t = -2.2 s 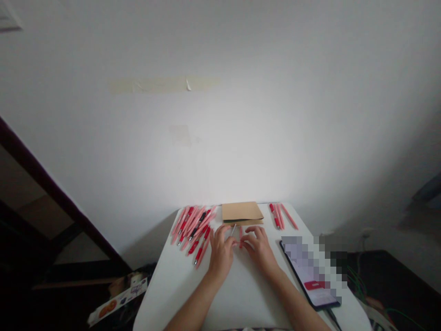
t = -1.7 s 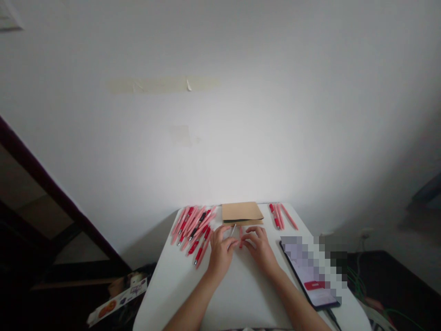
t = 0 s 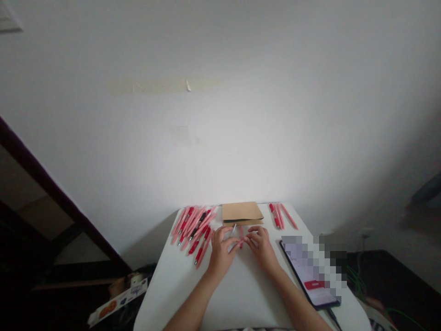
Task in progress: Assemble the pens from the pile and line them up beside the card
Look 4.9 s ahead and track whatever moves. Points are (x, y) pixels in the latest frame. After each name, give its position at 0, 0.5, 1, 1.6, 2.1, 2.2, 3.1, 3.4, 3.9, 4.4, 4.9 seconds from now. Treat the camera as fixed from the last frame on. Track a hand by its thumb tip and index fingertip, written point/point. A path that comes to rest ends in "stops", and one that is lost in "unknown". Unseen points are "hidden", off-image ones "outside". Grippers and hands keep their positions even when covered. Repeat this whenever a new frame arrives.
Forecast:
left hand: (238, 243)/(239, 242) (241, 247)/(242, 245) (238, 242)/(240, 241) (231, 238)/(233, 238) (231, 238)/(232, 238) (231, 238)/(232, 238) (231, 238)/(232, 237) (232, 238)/(234, 238) (235, 239)/(235, 239) (234, 241)/(233, 239) (232, 238)/(231, 237)

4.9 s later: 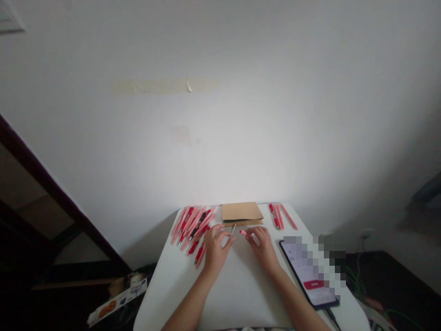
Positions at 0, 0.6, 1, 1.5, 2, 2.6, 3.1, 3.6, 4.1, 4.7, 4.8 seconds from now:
left hand: (232, 238)/(231, 237) (229, 235)/(228, 236) (227, 236)/(227, 236) (227, 241)/(226, 239) (227, 242)/(227, 239) (230, 243)/(232, 243) (230, 243)/(232, 243) (229, 240)/(231, 242) (222, 235)/(224, 236) stops
right hand: (247, 236)/(245, 234) (250, 232)/(250, 231) (250, 232)/(250, 228) (249, 237)/(244, 231) (250, 238)/(244, 232) (250, 237)/(245, 231) (251, 236)/(246, 231) (251, 236)/(245, 232) (244, 237)/(237, 232) (232, 238)/(229, 238) (232, 239)/(229, 239)

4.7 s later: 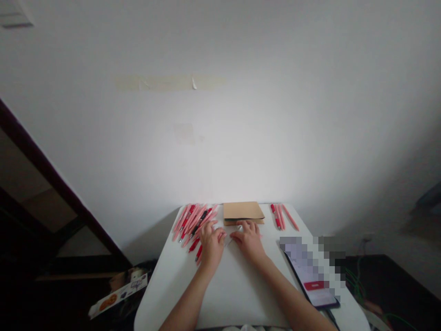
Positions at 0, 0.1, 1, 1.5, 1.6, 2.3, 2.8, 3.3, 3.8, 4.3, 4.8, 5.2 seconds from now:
thin white pen refill: (231, 238) (231, 238) (233, 232) (234, 232) (234, 232) (234, 234) (233, 234) (235, 231) (241, 226) stops
right hand: (233, 236)/(230, 236) (233, 237)/(230, 237) (244, 233)/(239, 230) (244, 233)/(239, 230) (244, 233)/(239, 231) (243, 233)/(237, 231) (240, 235)/(235, 234) (245, 231)/(240, 231) stops

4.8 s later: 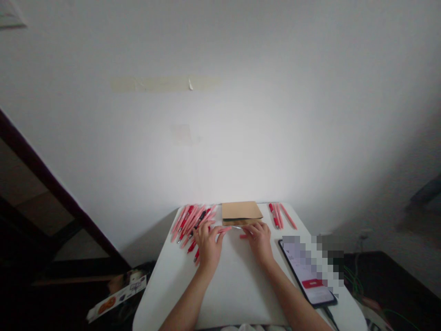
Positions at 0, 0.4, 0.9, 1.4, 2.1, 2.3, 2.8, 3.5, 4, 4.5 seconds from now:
left hand: (222, 232)/(223, 230) (222, 232)/(223, 230) (225, 234)/(227, 232) (227, 235)/(228, 234) (226, 235)/(227, 233) (227, 235)/(228, 234) (228, 236)/(228, 237) (227, 234)/(227, 234) (222, 232)/(223, 232) (223, 232)/(223, 232)

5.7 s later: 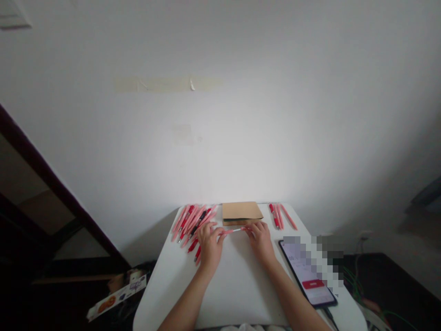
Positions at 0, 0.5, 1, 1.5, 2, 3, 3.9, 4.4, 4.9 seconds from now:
short pink pen section: (247, 229) (241, 232) (240, 233) (239, 233) (238, 234) (239, 234) (239, 234) (241, 231) (241, 230)

